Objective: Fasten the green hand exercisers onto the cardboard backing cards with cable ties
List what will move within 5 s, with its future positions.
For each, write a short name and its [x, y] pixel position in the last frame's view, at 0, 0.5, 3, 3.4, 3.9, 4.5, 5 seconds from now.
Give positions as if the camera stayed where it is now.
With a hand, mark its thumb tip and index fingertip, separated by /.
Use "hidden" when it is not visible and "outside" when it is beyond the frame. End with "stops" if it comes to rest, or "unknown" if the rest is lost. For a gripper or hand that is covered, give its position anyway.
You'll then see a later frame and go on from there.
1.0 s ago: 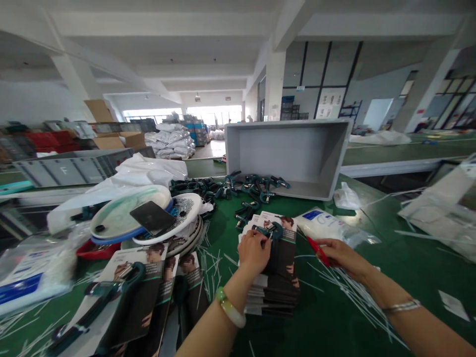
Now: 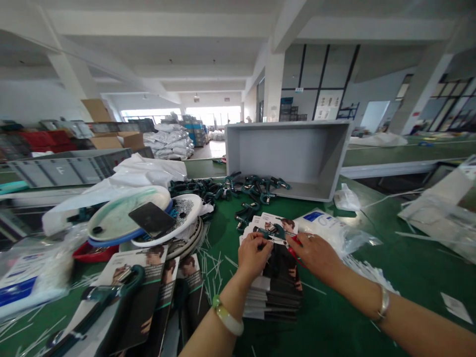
red-handled scissors: [292, 246] [294, 251] [302, 241] [311, 244] stops
green hand exerciser tied to a backing card: [274, 241] [273, 241] [100, 293] [109, 301] stops
printed cardboard backing card: hidden hidden [269, 250] [269, 250] [269, 260] [262, 246] [259, 237]
white cable tie: hidden hidden hidden [313, 233] [283, 266] [288, 243] [281, 236]
left hand: [271, 244]/[271, 246] [270, 243]/[270, 247] [158, 279]/[154, 271] [257, 256]/[246, 254] [264, 267]/[260, 256] [267, 252]/[252, 236] [270, 255]/[244, 233]
right hand: [301, 247]/[288, 238] [298, 246]/[289, 240] [298, 254]/[296, 258] [319, 224]/[316, 228] [283, 247]/[285, 251] [299, 233]/[303, 237] [298, 226]/[302, 230]

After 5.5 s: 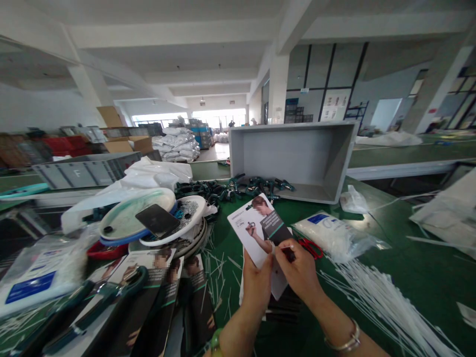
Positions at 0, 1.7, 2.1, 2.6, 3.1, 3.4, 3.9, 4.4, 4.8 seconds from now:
printed cardboard backing card: [263, 237] [264, 258] [251, 263] [248, 264] [279, 266] [282, 263] [266, 241] [269, 252] [271, 262]
white cable tie: [276, 249] hidden [249, 255] [249, 256] hidden hidden hidden hidden hidden
white cable tie: hidden hidden hidden hidden hidden hidden hidden [332, 273] [318, 262]
right hand: [278, 248]/[280, 253] [271, 251]/[267, 255] [275, 260]/[260, 262] [270, 260]/[259, 261] [277, 250]/[270, 253] [303, 243]/[298, 226] [314, 234]/[308, 236] [340, 268]/[336, 272] [321, 231]/[324, 237]

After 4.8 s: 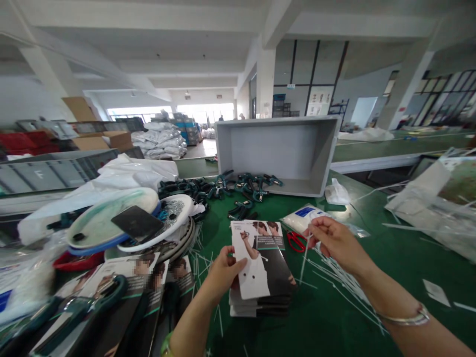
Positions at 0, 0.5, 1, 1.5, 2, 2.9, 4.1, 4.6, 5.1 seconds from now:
printed cardboard backing card: [260, 258] [257, 255] [256, 252] [257, 254] [262, 253] [272, 242] [257, 248] [247, 249] [259, 250]
green hand exerciser: hidden hidden hidden hidden hidden hidden [234, 205] [230, 207] [234, 190]
white cable tie: hidden [252, 233] [252, 229] [258, 231] [265, 230] hidden [259, 223] hidden hidden
white cable tie: [305, 256] [271, 260] [273, 258] [269, 256] [272, 256] [279, 257] [235, 252] stops
left hand: [248, 258]/[239, 253] [247, 266]/[237, 252] [248, 261]/[237, 249] [260, 277]/[256, 259] [258, 267]/[259, 261] [283, 247]/[278, 253] [240, 256]/[239, 244] stops
right hand: [308, 225]/[310, 230] [283, 246]/[284, 245] [286, 246]/[288, 244] [278, 258]/[280, 261] [275, 289]/[266, 270] [292, 253]/[286, 249] [260, 216]/[260, 218] [225, 215]/[228, 212] [236, 182]/[238, 189]

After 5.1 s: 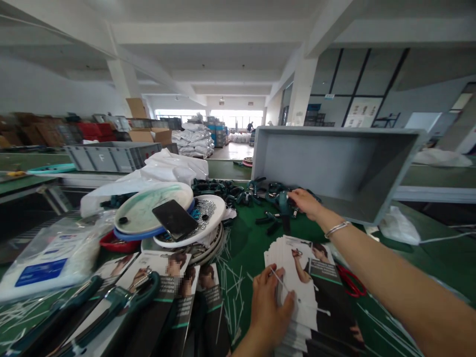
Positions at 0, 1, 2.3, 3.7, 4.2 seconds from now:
printed cardboard backing card: [315, 289] [325, 294] [319, 293] stops
green hand exerciser: [285, 205] [328, 268] [326, 280] [327, 276] [326, 275]
left hand: [290, 295]/[283, 272] [315, 280]/[312, 290] [318, 259]/[315, 253] [319, 275]/[326, 275] [328, 281]/[330, 276]
right hand: [284, 195]/[284, 203] [336, 307]/[321, 277] [332, 293]/[321, 290] [327, 281]/[328, 292] [325, 281]/[328, 288]

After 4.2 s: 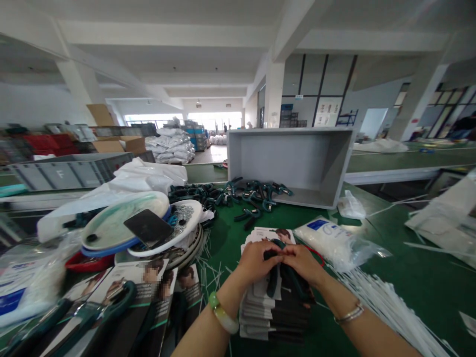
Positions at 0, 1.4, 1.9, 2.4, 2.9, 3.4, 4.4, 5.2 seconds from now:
left hand: [280, 257]/[283, 253] [272, 264]/[274, 253] [279, 257]/[273, 252] [268, 252]/[262, 242] [258, 274]/[259, 272] [255, 271]/[257, 273] [258, 273]/[261, 272] [262, 276]/[265, 275]
right hand: [280, 258]/[283, 263] [282, 260]/[278, 265] [285, 269]/[282, 274] [292, 276]/[285, 280] [294, 287]/[291, 290] [265, 273]/[263, 276] [270, 272]/[264, 273] [265, 270]/[263, 274]

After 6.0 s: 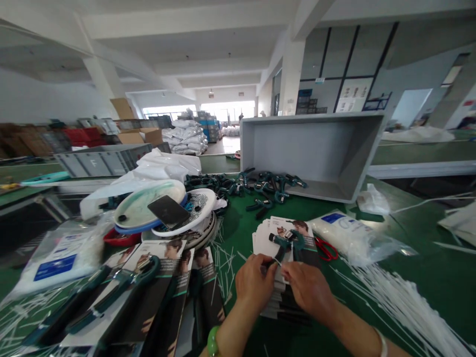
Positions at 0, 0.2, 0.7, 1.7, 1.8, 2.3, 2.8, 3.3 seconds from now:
red-handled scissors: [326, 249] [326, 249] [326, 249] [339, 261] [341, 262] [321, 256] [321, 268] [323, 277]
printed cardboard backing card: [290, 252] [290, 253] [291, 252] [299, 257] [297, 255] [297, 255] [298, 256] [291, 255]
green hand exerciser: [287, 245] [289, 246] [292, 245] [301, 249] [300, 247] [300, 246] [300, 246] [294, 249]
left hand: [271, 264]/[270, 262] [276, 262]/[272, 262] [281, 258]/[273, 262] [297, 258]/[294, 260] [295, 254]/[293, 258] [292, 253]/[292, 260] [287, 250]/[289, 258] [278, 261]/[271, 260]

